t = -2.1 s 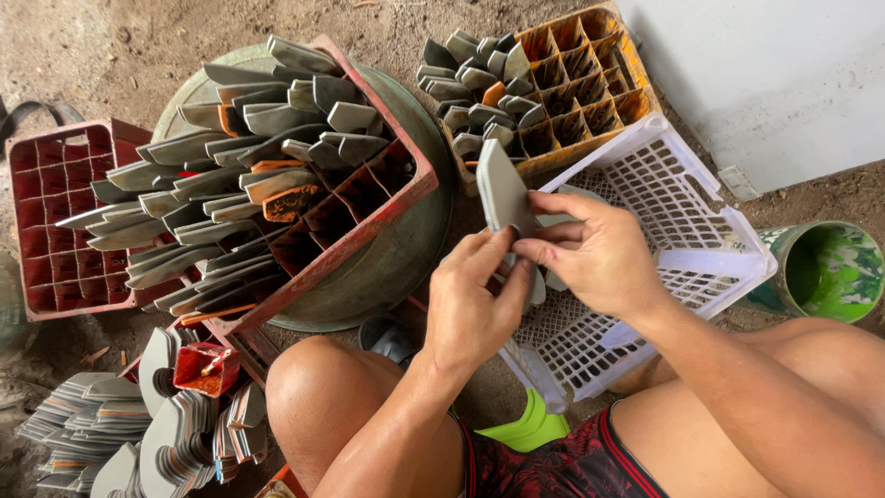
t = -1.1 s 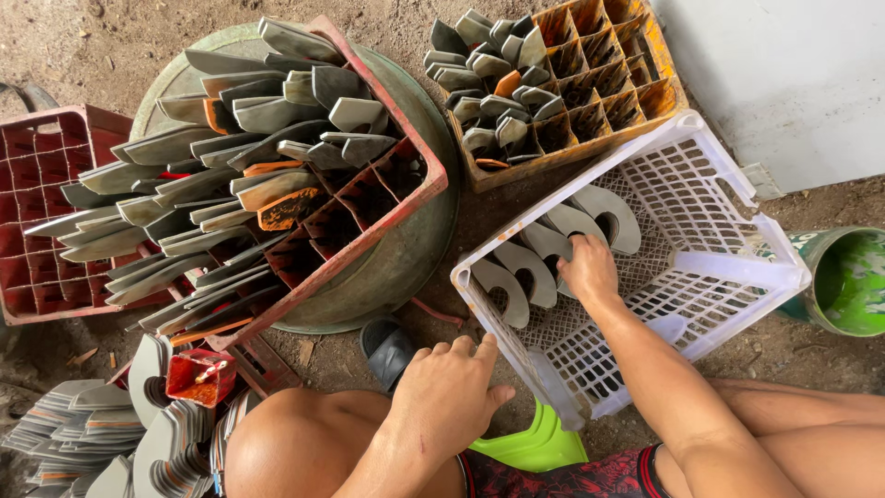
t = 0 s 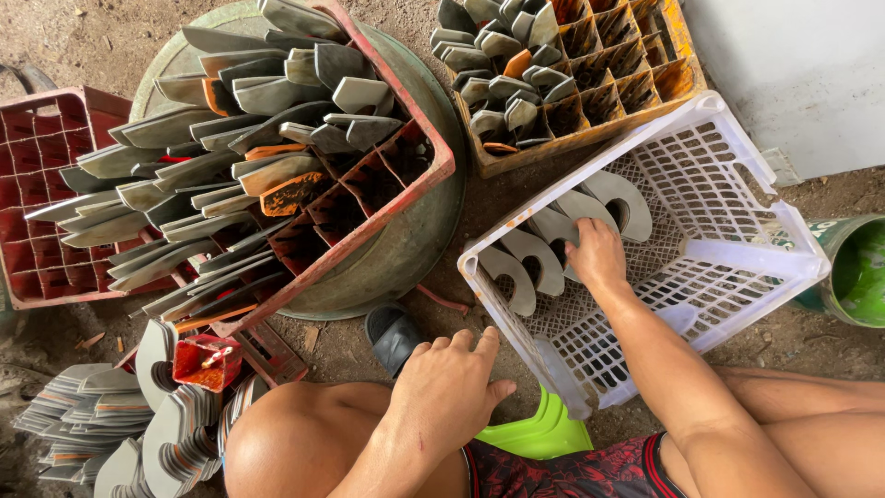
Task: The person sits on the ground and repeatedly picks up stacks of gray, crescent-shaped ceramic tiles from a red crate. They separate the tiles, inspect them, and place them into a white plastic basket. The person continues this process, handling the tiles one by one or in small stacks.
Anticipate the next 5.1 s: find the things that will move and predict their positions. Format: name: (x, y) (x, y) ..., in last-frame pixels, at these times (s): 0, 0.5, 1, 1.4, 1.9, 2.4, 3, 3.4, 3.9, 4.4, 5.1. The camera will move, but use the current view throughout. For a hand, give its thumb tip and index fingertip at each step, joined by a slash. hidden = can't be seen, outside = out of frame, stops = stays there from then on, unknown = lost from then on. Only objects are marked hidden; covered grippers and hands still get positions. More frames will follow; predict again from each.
gray crescent tile stack: (556, 230) (558, 229) (559, 231) (578, 229) stops
gray and black crescent tile stack: hidden hidden hidden hidden hidden hidden hidden hidden (209, 289) (229, 273) (150, 294)
left hand: (510, 391)/(484, 330) (506, 388)/(482, 327) (501, 390)/(476, 329) (499, 391)/(469, 341) (478, 384)/(452, 369) (448, 372)/(426, 358) (451, 373)/(433, 351) (443, 373)/(432, 350) (446, 379)/(435, 353) (448, 377)/(435, 355) (178, 394)/(96, 388)
right hand: (568, 247)/(578, 226) (567, 252)/(585, 240) (569, 251)/(586, 241) (567, 243)/(587, 233) (488, 201)/(506, 194) (253, 284)/(242, 265) (243, 277)/(179, 285) (244, 277)/(195, 280) (226, 299)/(195, 278) (259, 287)/(248, 278) (158, 299)/(143, 275)

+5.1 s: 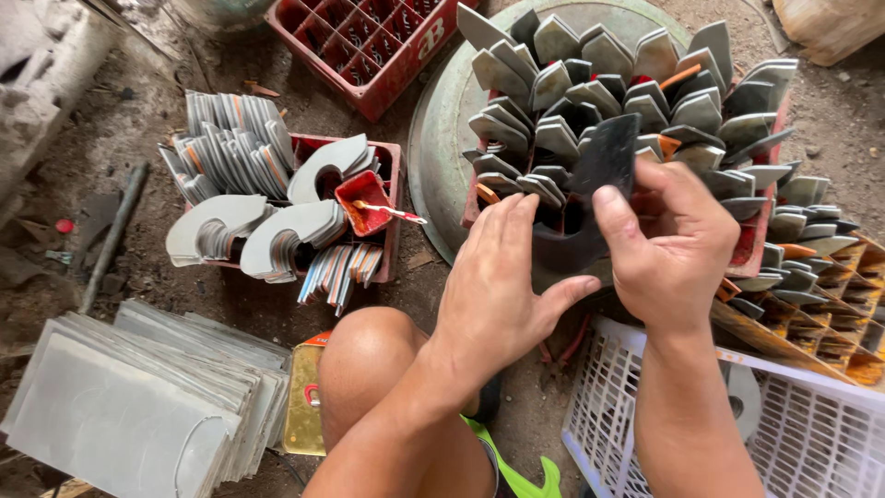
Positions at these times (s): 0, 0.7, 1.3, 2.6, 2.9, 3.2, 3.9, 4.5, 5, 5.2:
gray and black crescent tile stack: (597, 187) (463, 161) (682, 236) outside outside outside outside outside outside outside
left hand: (582, 283)/(527, 212) (527, 207)/(514, 210) (629, 314)/(622, 254) outside outside outside outside outside outside/(873, 492) outside
right hand: (603, 197)/(613, 172) (530, 209)/(551, 203) (685, 264)/(715, 233) outside outside outside outside outside outside outside

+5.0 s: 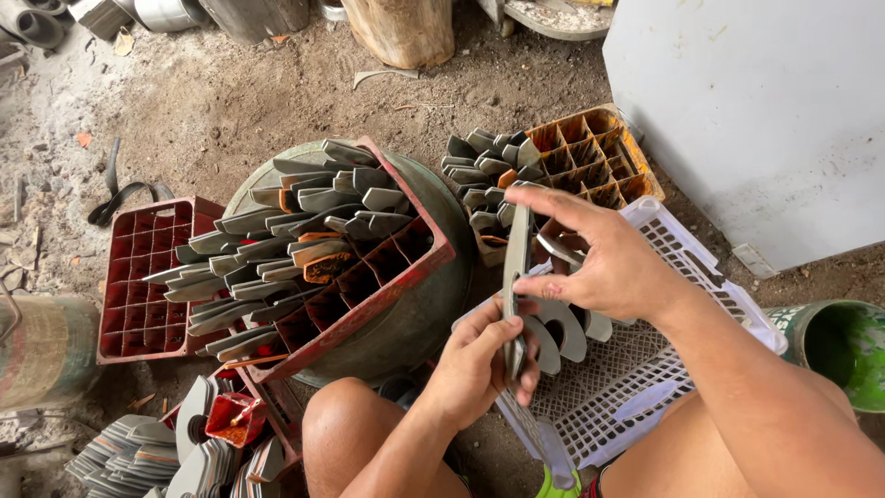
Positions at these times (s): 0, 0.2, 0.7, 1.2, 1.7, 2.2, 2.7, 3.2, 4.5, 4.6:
gray and black crescent tile stack: (517, 284) (518, 295) (507, 297) (510, 297) (512, 298) (501, 305) (471, 287) (484, 291) (497, 299) (496, 300)
left hand: (514, 318)/(533, 309) (515, 330)/(545, 319) (503, 306)/(536, 320) (505, 312)/(533, 323) (518, 330)/(534, 315) (509, 321)/(527, 306) (490, 303)/(497, 279) (500, 305)/(496, 278) (512, 316)/(502, 281) (509, 317)/(499, 280)
right hand: (518, 295)/(510, 183) (517, 296)/(501, 198) (506, 299)/(491, 210) (506, 251)/(494, 221) (508, 242)/(496, 215) (492, 264)/(485, 225) (549, 207)/(531, 208) (518, 257)/(510, 225) (495, 288)/(480, 255) (494, 290)/(479, 256)

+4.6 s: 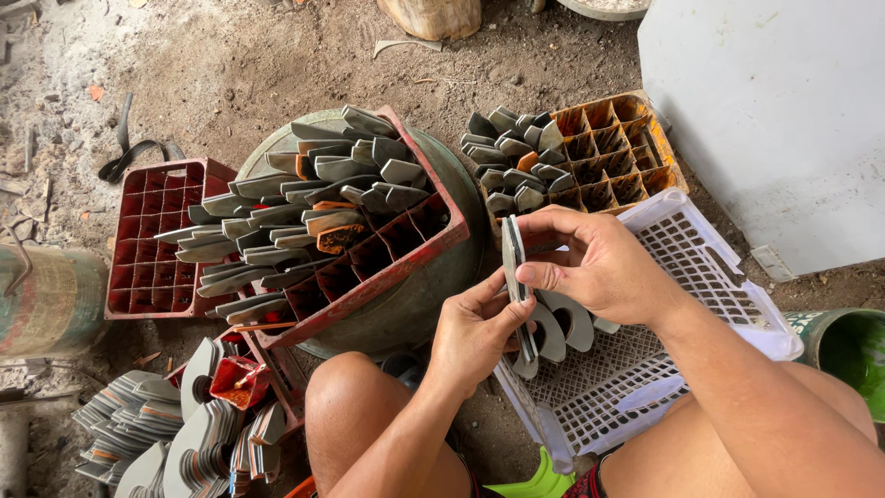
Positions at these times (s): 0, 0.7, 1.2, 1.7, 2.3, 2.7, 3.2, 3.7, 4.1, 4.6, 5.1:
gray and black crescent tile stack: (519, 284) (525, 300) (527, 297) (527, 294) (525, 278) (550, 274) (553, 278) (555, 263) (559, 274) (570, 303) (576, 295)
left hand: (530, 302)/(520, 264) (542, 308)/(547, 306) (534, 316)/(545, 290) (531, 317)/(535, 283) (531, 302)/(530, 280) (505, 273)/(550, 318) (500, 268)/(555, 320) (515, 265)/(545, 300) (520, 264)/(554, 312) (582, 319)/(578, 339) (544, 282)/(601, 305)
right hand: (521, 273)/(505, 237) (526, 302)/(505, 211) (522, 301)/(506, 200) (525, 260)/(508, 227) (533, 239)/(512, 203) (605, 174)/(552, 198) (616, 158)/(578, 213) (629, 151)/(580, 208) (621, 153)/(563, 223) (603, 178)/(586, 246) (583, 155)/(572, 222)

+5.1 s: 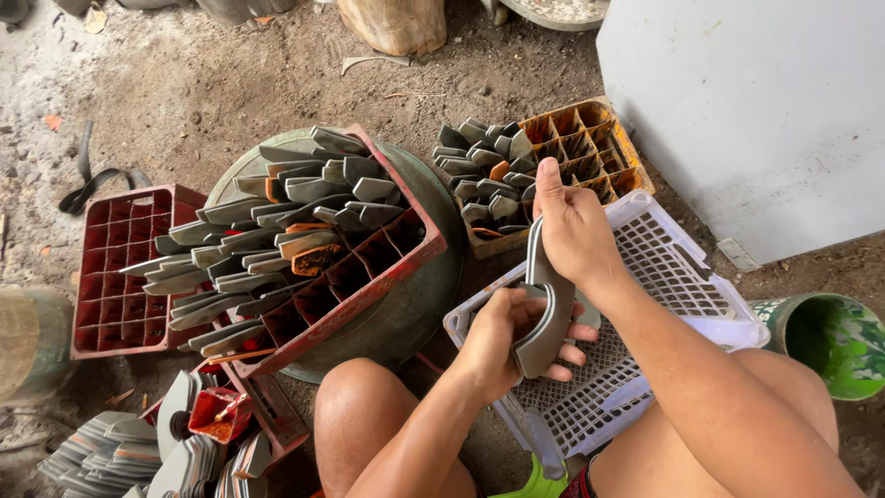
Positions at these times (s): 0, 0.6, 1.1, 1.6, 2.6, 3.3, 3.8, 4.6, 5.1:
gray and black crescent tile stack: (550, 302) (583, 329) (572, 333) (551, 297) (502, 234) (554, 331) (527, 317) (528, 317) (511, 334)
left hand: (519, 290)/(576, 310) (582, 352)/(608, 366) (560, 301)/(583, 359) (521, 280)/(550, 330) (475, 261)/(505, 273) (484, 398)/(501, 357) (466, 408)/(453, 364) (465, 417)/(449, 370) (458, 426)/(436, 397)
right hand: (548, 165)/(543, 230) (591, 172)/(556, 279) (610, 182)/(570, 286) (601, 171)/(556, 243) (528, 201)/(538, 209) (567, 353)/(558, 299) (538, 329)/(540, 308) (536, 324)/(538, 307) (535, 326)/(544, 326)

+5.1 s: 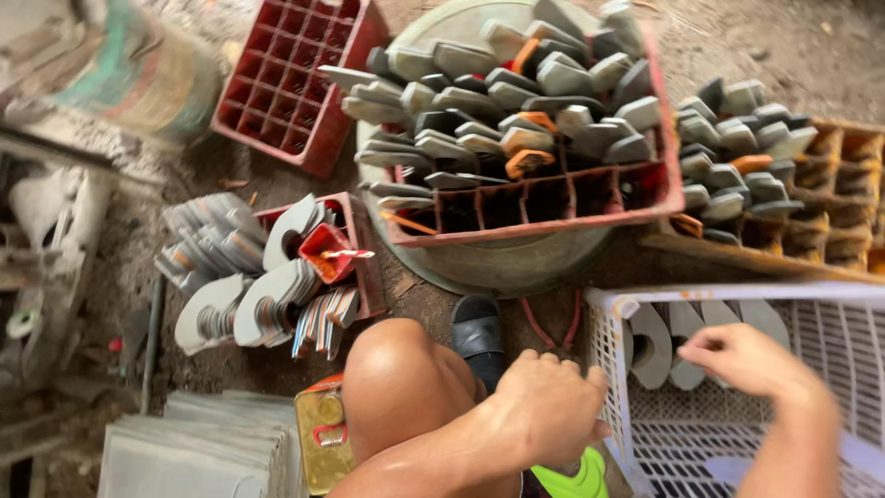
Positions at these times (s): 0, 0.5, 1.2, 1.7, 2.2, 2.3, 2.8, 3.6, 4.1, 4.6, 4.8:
orange and gray crescent tile stack: (408, 214) (408, 214) (410, 214) (408, 216) (411, 213) (410, 213) (386, 225) (666, 266) (758, 301) (801, 284) (855, 277)
left hand: (605, 434)/(580, 384) (531, 332)/(506, 329) (425, 228)/(398, 212) (422, 231)/(394, 214) (412, 221)/(405, 218) (409, 220)/(403, 222) (305, 221)/(316, 210) (574, 275)/(552, 222) (762, 310)/(743, 245) (800, 309)/(778, 236) (860, 341)/(799, 299)
right hand: (684, 352)/(688, 356) (488, 223)/(484, 208) (432, 211)/(428, 200) (429, 236)/(411, 191) (442, 217)/(431, 192) (441, 213)/(434, 193) (429, 185)/(429, 173) (829, 238)/(794, 218) (796, 338)/(788, 290) (811, 348)/(800, 304) (869, 342)/(858, 307)

